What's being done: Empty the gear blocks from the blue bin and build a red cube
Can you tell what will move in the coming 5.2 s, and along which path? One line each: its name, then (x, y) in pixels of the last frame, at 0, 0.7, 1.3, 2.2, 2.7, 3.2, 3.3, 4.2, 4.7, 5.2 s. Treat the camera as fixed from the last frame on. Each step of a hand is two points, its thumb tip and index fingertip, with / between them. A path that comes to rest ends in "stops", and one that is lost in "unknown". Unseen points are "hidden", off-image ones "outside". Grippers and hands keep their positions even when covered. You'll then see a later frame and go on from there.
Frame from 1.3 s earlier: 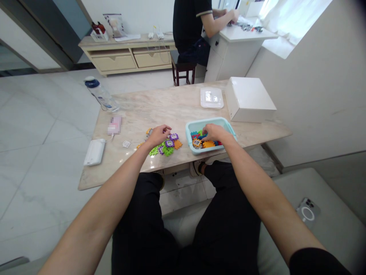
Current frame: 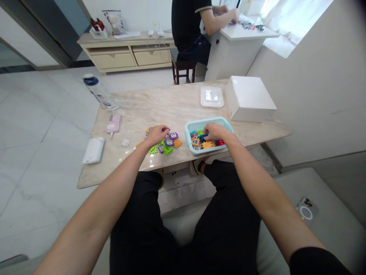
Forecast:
bunch of blue gear blocks: (204, 137) (205, 137) (205, 137) (202, 131) (191, 108) (143, 122) (132, 122) (149, 122) (163, 117) (165, 122)
left hand: (168, 131)/(170, 133) (167, 132)/(170, 133) (168, 133)/(170, 134) (171, 133)/(171, 135) (173, 104)/(180, 110) (140, 117)/(144, 123) unknown
right hand: (205, 140)/(204, 135) (209, 139)/(207, 134) (210, 141)/(207, 135) (207, 134)/(205, 129) (192, 112)/(195, 107) (140, 124)/(144, 121) (133, 127)/(135, 124) (149, 124)/(148, 119) (161, 118)/(164, 118) (165, 117)/(166, 123)

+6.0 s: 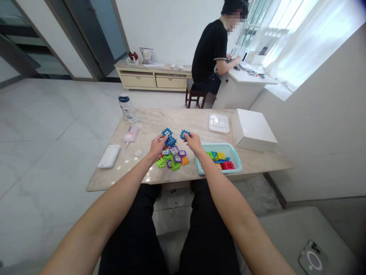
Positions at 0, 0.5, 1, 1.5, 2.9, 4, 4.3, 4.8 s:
bunch of blue gear blocks: (170, 137) (160, 144) (166, 140) (169, 142) (168, 147) (169, 145) (167, 146) (166, 156)
left hand: (169, 134)/(167, 136) (159, 141)/(158, 143) (164, 137)/(164, 141) (160, 141)/(161, 148) (164, 145)/(161, 148) (168, 141)/(168, 145) (165, 144)/(163, 147) (158, 157)/(147, 151)
right hand: (184, 133)/(183, 137) (168, 141)/(168, 144) (168, 142)/(168, 143) (173, 138)/(172, 141) (172, 143)/(172, 144) (171, 142)/(169, 142) (172, 144)/(171, 142) (175, 172)/(178, 149)

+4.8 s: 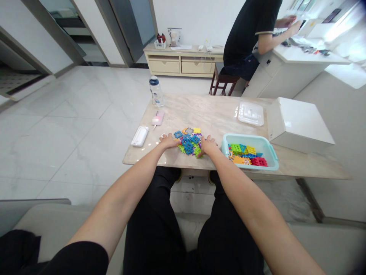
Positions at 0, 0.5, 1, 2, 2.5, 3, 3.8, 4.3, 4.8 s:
left hand: (181, 142)/(171, 135) (188, 150)/(189, 136) (186, 138)/(188, 133) (182, 157)/(185, 134) (180, 160)/(181, 136) (184, 159)/(182, 135) (185, 142)/(179, 135) (180, 159)/(181, 134) (178, 136)/(174, 131)
right hand: (196, 159)/(201, 137) (196, 148)/(197, 137) (194, 139)/(192, 135) (188, 132)/(187, 128) (188, 134)/(186, 134) (196, 135)/(193, 133) (196, 141)/(206, 144) (201, 135)/(205, 139) (197, 135)/(203, 140)

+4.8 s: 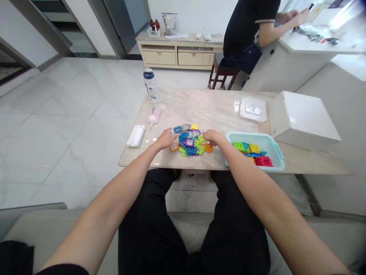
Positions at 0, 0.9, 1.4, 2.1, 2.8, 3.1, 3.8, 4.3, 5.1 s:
left hand: (178, 135)/(173, 130) (178, 135)/(177, 133) (182, 139)/(180, 134) (171, 135)/(171, 136) (179, 138)/(178, 129) (178, 138)/(179, 131) (178, 147)/(177, 132) (212, 137)/(211, 131) (213, 136)/(211, 127)
right hand: (198, 134)/(203, 139) (197, 131)/(200, 133) (197, 131)/(199, 133) (197, 131)/(199, 134) (198, 131)/(196, 128) (193, 131)/(192, 125) (188, 134)/(184, 130) (251, 121)/(242, 118) (237, 151)/(241, 146)

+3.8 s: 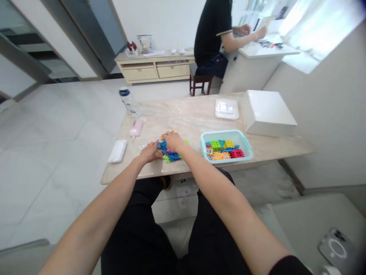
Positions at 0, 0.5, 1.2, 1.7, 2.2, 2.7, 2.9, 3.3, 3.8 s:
left hand: (162, 156)/(160, 141) (189, 141)/(188, 136) (190, 140)/(189, 132) (191, 140)/(190, 134) (187, 138)/(188, 131) (185, 140)/(186, 135) (182, 141)/(183, 136) (182, 141)/(183, 137) (184, 142)/(185, 138)
right hand: (168, 142)/(164, 139) (215, 123)/(210, 120) (215, 150)/(219, 145) (220, 145)/(224, 142) (221, 145)/(225, 143) (226, 144)/(230, 147) (226, 144)/(231, 148) (221, 148)/(224, 152) (210, 150)/(217, 150)

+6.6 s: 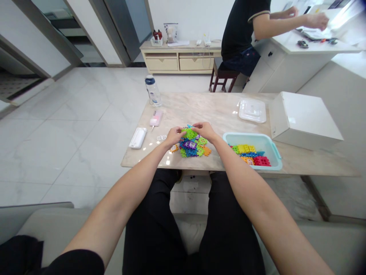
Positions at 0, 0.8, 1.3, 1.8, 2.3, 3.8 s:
bunch of lime green gear blocks: (190, 134) (197, 140) stops
left hand: (190, 132)/(185, 132) (179, 136)/(178, 132) (184, 132)/(184, 128) (203, 131)/(204, 125) (203, 132)/(203, 126) (199, 134)/(200, 131)
right hand: (191, 129)/(192, 128) (201, 124)/(198, 124) (257, 132)/(254, 131) (257, 150)/(254, 148) (255, 153)/(252, 148) (251, 154)/(247, 149)

